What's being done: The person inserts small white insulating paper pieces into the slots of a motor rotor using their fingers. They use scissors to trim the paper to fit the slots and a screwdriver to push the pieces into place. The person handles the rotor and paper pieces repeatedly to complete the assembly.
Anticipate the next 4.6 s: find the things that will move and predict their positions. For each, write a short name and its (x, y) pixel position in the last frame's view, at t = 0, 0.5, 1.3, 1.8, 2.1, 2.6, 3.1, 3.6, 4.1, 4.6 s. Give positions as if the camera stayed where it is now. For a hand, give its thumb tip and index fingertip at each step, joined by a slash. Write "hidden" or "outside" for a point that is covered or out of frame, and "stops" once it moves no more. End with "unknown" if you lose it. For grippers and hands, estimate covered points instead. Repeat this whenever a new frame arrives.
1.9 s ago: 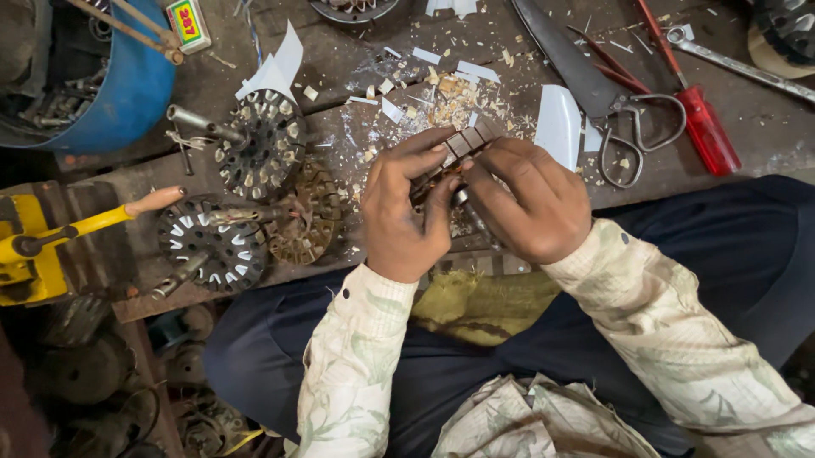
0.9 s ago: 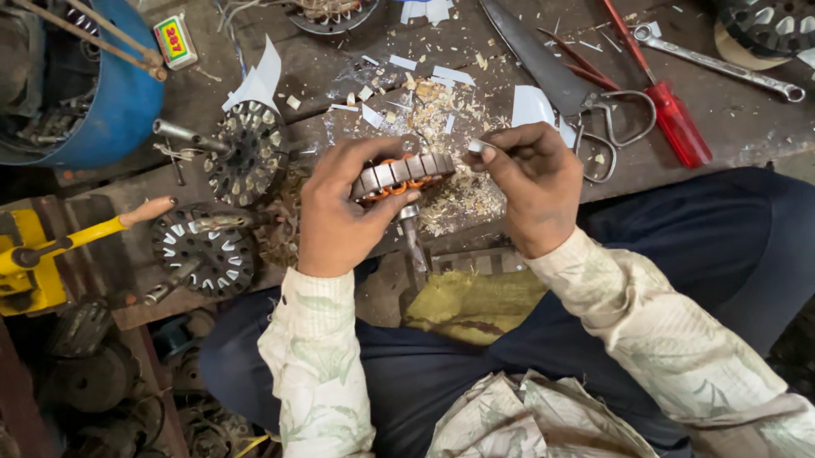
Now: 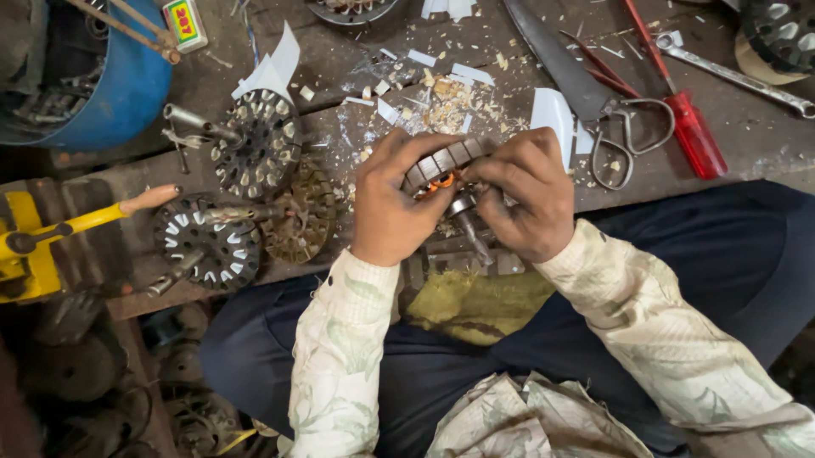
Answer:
small folded white paper piece: hidden hidden (479, 171) (466, 178) (466, 178) (469, 175) (469, 177) (460, 171) stops
left hand: (452, 178)/(453, 135) (449, 175)/(429, 163) (430, 196)/(447, 178) (436, 195)/(450, 178) (434, 195)/(449, 179) (440, 200)/(454, 182) (452, 205)/(458, 183) (446, 202)/(446, 194) (450, 177)/(400, 179) (450, 180)/(402, 187)
right hand: (491, 187)/(475, 167) (489, 184)/(475, 161) (493, 181)/(502, 167) (486, 202)/(475, 181) (484, 198)/(479, 179) (482, 192)/(484, 175) (486, 200)/(471, 176) (491, 200)/(474, 177) (471, 173)/(474, 121) (468, 178)/(476, 132)

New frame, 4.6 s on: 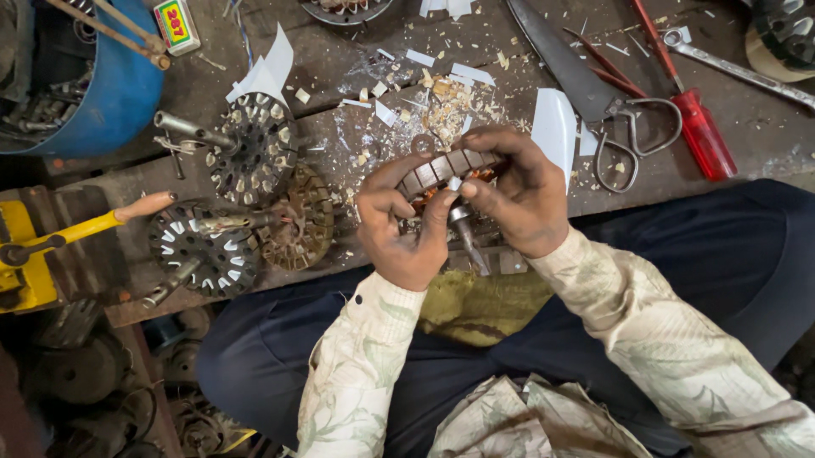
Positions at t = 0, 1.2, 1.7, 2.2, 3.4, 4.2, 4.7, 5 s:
copper-wound motor rotor: (450, 176) (453, 172) (428, 139) (466, 136) stops
large metal scissors: (599, 102) (599, 102) (599, 102) (615, 93) (596, 247) (546, 228) (538, 217) (555, 204)
white insulating paper sheet: (554, 127) (554, 127) (554, 127) (554, 127) (584, 110) (556, 115) (553, 114) (573, 138)
small folded white paper piece: (455, 183) hidden (545, 130) hidden hidden hidden hidden hidden
left hand: (450, 194)/(402, 202) (435, 185)/(420, 160) (400, 131)/(373, 96) (410, 166)/(384, 146) (557, 158)/(553, 131) (529, 167)/(528, 125) (528, 169)/(524, 126) (548, 184)/(547, 144)
right hand: (467, 191)/(474, 145) (481, 193)/(468, 167) (562, 141)/(570, 127) (634, 132)/(648, 103) (609, 316)/(552, 238) (524, 286)/(520, 226) (516, 275)/(517, 221) (530, 265)/(533, 208)

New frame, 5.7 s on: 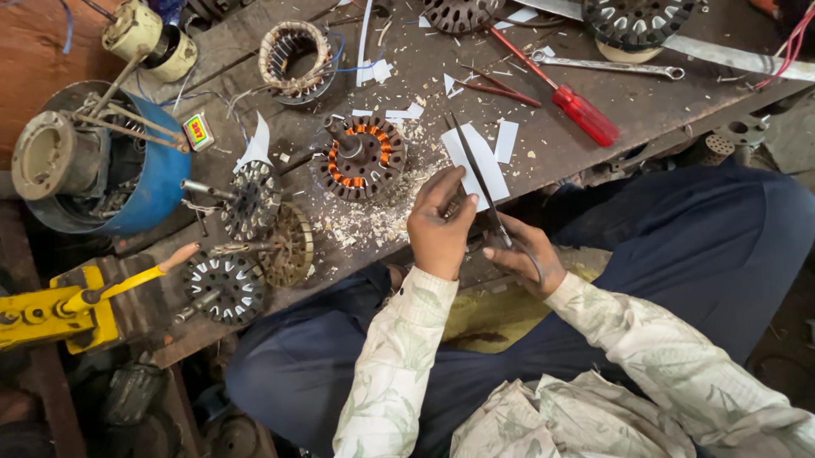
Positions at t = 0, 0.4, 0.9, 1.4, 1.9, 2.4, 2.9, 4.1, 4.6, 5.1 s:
large metal scissors: (489, 204) (490, 203) (492, 210) (468, 231) (472, 229) (471, 230) (471, 228) (484, 217) (477, 135) (473, 130)
narrow white paper strip: hidden hidden (432, 157) (432, 155) (473, 163) stops
small white paper snippet: hidden hidden hidden hidden hidden hidden (433, 184) (437, 188) (463, 202) (434, 205)
left hand: (475, 198)/(463, 169) (474, 196)/(463, 168) (418, 183)/(413, 172) (397, 182)/(389, 158) (433, 191)/(429, 180) (433, 192)/(428, 182) (430, 191)/(426, 181) (434, 195)/(427, 181) (459, 207)/(454, 198) (433, 214)/(423, 199)
right hand: (490, 254)/(485, 216) (490, 252)/(483, 219) (488, 267)/(480, 223) (475, 292)/(466, 246) (478, 287)/(467, 243) (479, 287)/(469, 242) (481, 283)/(470, 243) (486, 268)/(491, 222) (490, 161)/(487, 135) (444, 210)/(436, 193)

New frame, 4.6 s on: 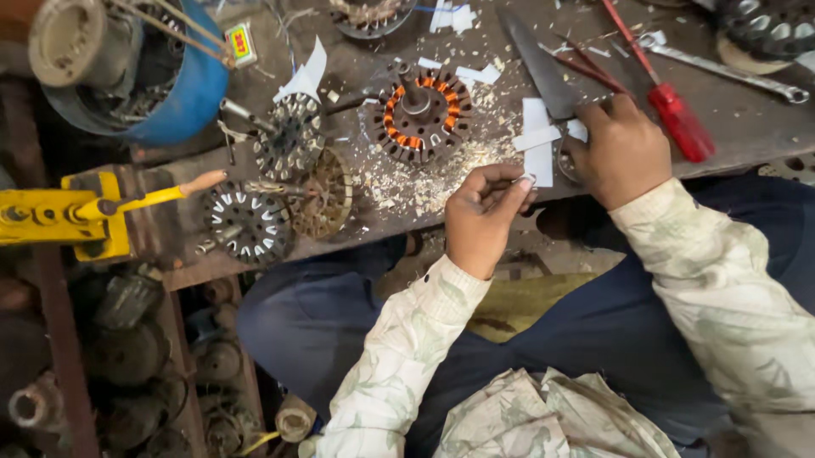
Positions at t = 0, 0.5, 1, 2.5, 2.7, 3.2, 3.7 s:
small white paper snippet: (527, 179) (504, 178) (490, 183) (496, 180) (495, 183) (497, 187) (524, 160)
left hand: (522, 184)/(517, 172) (497, 187)/(489, 167) (484, 188)/(486, 181) (488, 184)/(493, 174) (488, 186)/(493, 177) (485, 189)/(489, 187) (467, 158)/(463, 145)
right hand: (568, 140)/(575, 109) (516, 185)/(513, 165) (497, 194)/(498, 168) (509, 193)/(504, 172) (511, 197)/(504, 175) (508, 192)/(508, 178) (528, 173)/(531, 155)

